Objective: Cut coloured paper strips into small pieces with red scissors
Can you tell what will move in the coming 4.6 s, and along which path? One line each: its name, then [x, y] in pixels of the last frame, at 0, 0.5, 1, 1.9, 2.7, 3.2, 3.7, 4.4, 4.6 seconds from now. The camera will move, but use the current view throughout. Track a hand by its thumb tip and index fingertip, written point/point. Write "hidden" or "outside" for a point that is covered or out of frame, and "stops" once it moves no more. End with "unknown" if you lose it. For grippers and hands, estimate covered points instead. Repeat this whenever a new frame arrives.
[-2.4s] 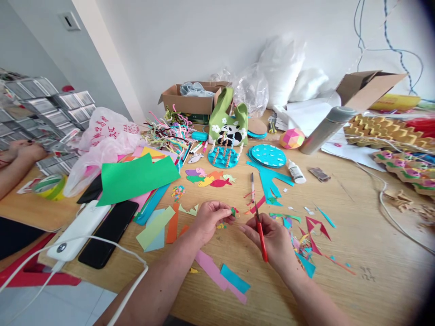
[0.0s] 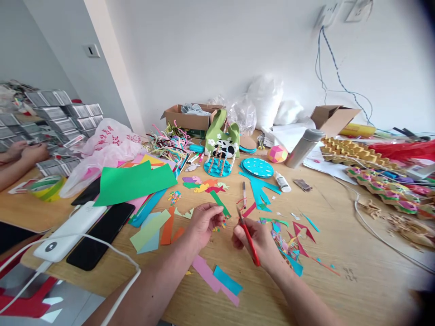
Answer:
left hand: [224, 208]/[220, 212] [221, 204]/[218, 208] [226, 211]/[222, 213] [229, 215]/[227, 219] [230, 217]/[229, 221] stops
right hand: [232, 228]/[237, 239] [224, 233]/[231, 249] [225, 231]/[233, 245] [227, 227]/[231, 246] [226, 229]/[231, 246] stops

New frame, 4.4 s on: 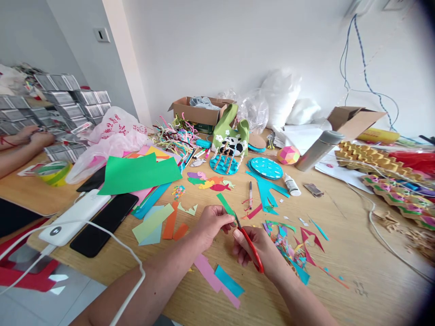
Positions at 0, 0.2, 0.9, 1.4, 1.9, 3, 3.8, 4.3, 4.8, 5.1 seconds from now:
green paper strip: [226, 206] [224, 207] [227, 204] [228, 205] [231, 203] [233, 204] [239, 205] [237, 205] [239, 206] [242, 206]

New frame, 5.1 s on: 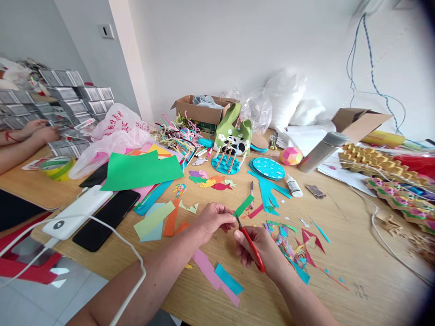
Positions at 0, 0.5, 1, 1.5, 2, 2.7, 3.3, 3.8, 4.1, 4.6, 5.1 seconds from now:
red scissors: [249, 242] [249, 241] [249, 242] [249, 241] [250, 241] [250, 242] [251, 241] [251, 241] [251, 241] [250, 246] [274, 234]
green paper strip: [244, 206] [248, 211] [248, 212] [250, 215] [251, 216] [250, 228] [251, 228] [251, 229] [251, 229] [239, 211] [242, 222]
left hand: [237, 219]/[234, 219] [236, 218]/[234, 218] [236, 219]/[235, 220] [236, 217]/[235, 218] [236, 220]/[234, 220] [235, 217]/[233, 219] [237, 219]/[234, 220] [236, 217]/[233, 219] [238, 219]/[235, 220] [228, 206]/[228, 212] [233, 215]/[232, 217]
right hand: [231, 233]/[239, 247] [230, 234]/[239, 249] [231, 233]/[239, 249] [231, 231]/[239, 249] [231, 233]/[239, 249] [230, 235]/[240, 249] [232, 233]/[240, 252] [232, 235]/[239, 247] [234, 233]/[236, 243] [234, 242]/[240, 258] [259, 220]/[259, 243]

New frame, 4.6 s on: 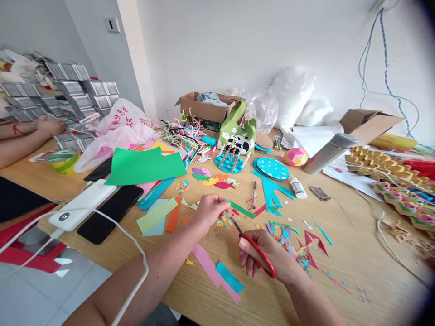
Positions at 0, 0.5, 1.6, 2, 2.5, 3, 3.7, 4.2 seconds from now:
red scissors: [253, 245] [278, 234] [261, 243] [263, 244] [264, 245] [261, 243] stops
green paper strip: [242, 210] [245, 221] [245, 226] [245, 227] [244, 229] [244, 231] [244, 227] [244, 227]
left hand: [231, 205]/[231, 210] [235, 214]/[235, 215] [240, 217]/[237, 218] [239, 216]/[236, 216] [239, 217]/[235, 217] [242, 218]/[238, 219] [241, 215]/[238, 216] [241, 215]/[239, 215]
right hand: [236, 241]/[242, 257] [263, 219]/[261, 243] [244, 241]/[251, 254] [245, 244]/[251, 256] [247, 245]/[250, 256] [245, 241]/[248, 255] [241, 237]/[250, 252] [242, 236]/[249, 253]

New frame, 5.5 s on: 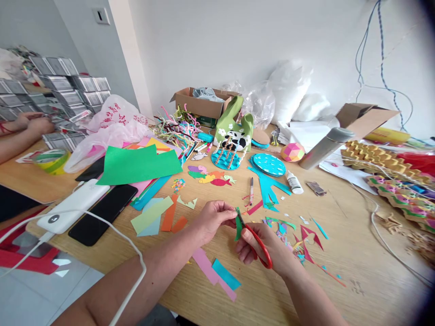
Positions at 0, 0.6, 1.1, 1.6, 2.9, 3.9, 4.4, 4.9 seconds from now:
green paper strip: [239, 226] [238, 226] [238, 226] [238, 227] [235, 230] [231, 228] stops

